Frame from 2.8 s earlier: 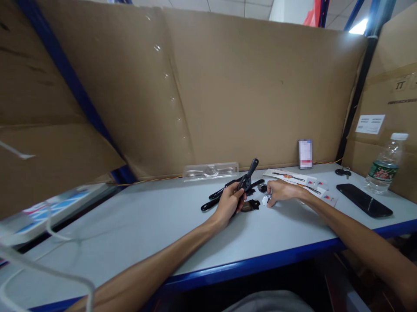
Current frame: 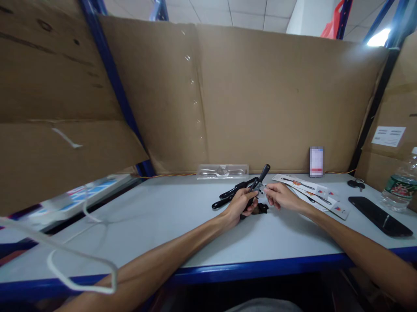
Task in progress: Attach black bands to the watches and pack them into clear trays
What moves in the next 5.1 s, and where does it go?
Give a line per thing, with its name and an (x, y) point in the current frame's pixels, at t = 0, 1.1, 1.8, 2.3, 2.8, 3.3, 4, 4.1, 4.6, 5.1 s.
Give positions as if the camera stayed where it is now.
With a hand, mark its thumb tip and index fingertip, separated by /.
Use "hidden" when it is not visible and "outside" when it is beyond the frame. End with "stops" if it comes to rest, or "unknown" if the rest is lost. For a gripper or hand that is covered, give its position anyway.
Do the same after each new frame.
flat silver blade: (261, 188) (261, 186) (261, 188) (257, 186) (258, 187) (251, 185) (257, 187) (258, 187) hidden hidden
black cap plate: (272, 193) (272, 193) (272, 193) (272, 193) (272, 193) (271, 192) (267, 186) (263, 187) (260, 190) (260, 189)
left hand: (262, 192)/(258, 196) (264, 190)/(260, 200) (263, 191)/(259, 198) (257, 190)/(255, 196) (260, 191)/(257, 197) (252, 188)/(252, 193) (258, 191)/(256, 197) (259, 191)/(257, 197) (265, 190)/(259, 198) (263, 189)/(259, 196)
right hand: (260, 189)/(269, 198) (260, 188)/(268, 196) (263, 184)/(267, 196) (288, 179)/(288, 183) (287, 192)/(285, 192) (277, 192)/(270, 189) (268, 183)/(271, 183) (264, 186)/(268, 187) (256, 188)/(264, 195) (261, 185)/(266, 193)

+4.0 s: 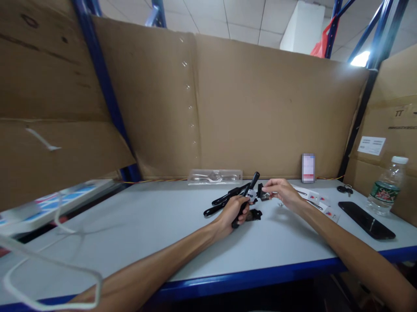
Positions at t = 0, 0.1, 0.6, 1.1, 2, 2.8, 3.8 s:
black two-handled spokeshave body: (248, 194) (250, 193) (250, 193) (249, 193) (249, 191) (250, 192) (253, 201)
black cap plate: (261, 192) (257, 193) (254, 196) (254, 195) (255, 193) (258, 193) (261, 201)
small silver thumb screw: (280, 205) hidden hidden hidden hidden (278, 201) (262, 195)
left hand: (252, 197)/(250, 203) (253, 197)/(251, 203) (259, 196)/(252, 204) (257, 194)/(252, 202) (258, 194)/(251, 202) (258, 196)/(251, 203) (262, 203)/(256, 212)
right hand: (262, 189)/(265, 189) (258, 192)/(262, 193) (250, 194)/(257, 201) (256, 191)/(260, 199) (258, 191)/(261, 201) (279, 199)/(277, 199) (261, 199)/(258, 194)

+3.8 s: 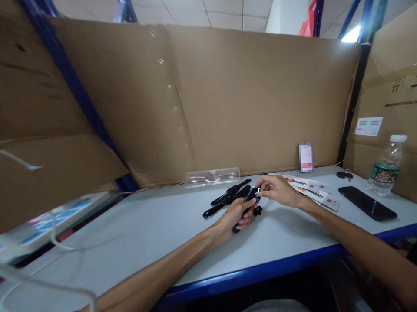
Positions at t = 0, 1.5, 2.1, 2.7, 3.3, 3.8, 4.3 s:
right hand: (259, 194)/(256, 189) (256, 199)/(257, 201) (260, 196)/(259, 200) (259, 198)/(257, 201) (259, 197)/(257, 199) (257, 202)/(264, 205) (256, 195)/(263, 201)

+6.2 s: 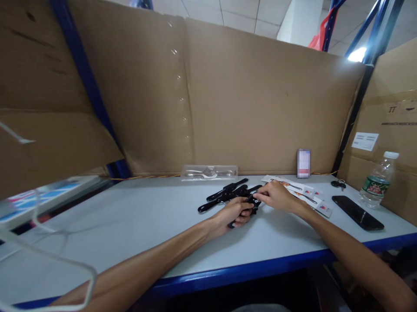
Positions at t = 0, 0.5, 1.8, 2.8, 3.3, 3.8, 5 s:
black two-handled spokeshave body: (248, 199) (246, 189) (244, 186) (245, 189) (248, 191) (248, 191) (245, 187)
left hand: (257, 206)/(251, 205) (253, 195)/(245, 196) (253, 191)/(245, 194) (250, 193)/(242, 206) (252, 193)/(244, 206) (253, 193)/(243, 206) (253, 189)/(243, 204)
right hand: (255, 195)/(264, 203) (256, 199)/(260, 192) (249, 196)/(254, 190) (251, 199)/(255, 193) (253, 198)/(257, 196) (255, 196)/(257, 194) (252, 195)/(252, 190)

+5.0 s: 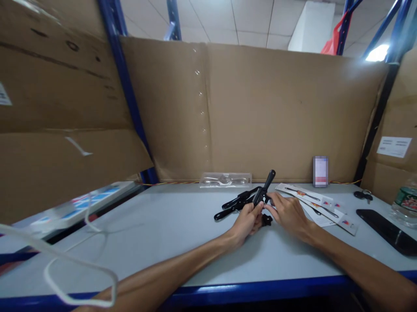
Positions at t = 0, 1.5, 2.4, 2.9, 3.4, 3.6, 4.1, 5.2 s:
right hand: (267, 204)/(266, 199) (266, 204)/(264, 195) (266, 202)/(264, 190) (267, 203)/(262, 193) (265, 205)/(264, 205) (271, 201)/(264, 197) (266, 200)/(268, 201) (267, 199)/(268, 199)

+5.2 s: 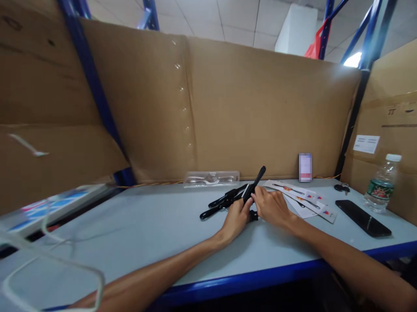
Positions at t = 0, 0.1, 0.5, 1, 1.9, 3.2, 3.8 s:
right hand: (254, 196)/(255, 195) (254, 194)/(256, 194) (261, 182)/(260, 194) (256, 189)/(258, 201) (255, 190)/(258, 200) (251, 192)/(252, 203) (241, 208)/(241, 210)

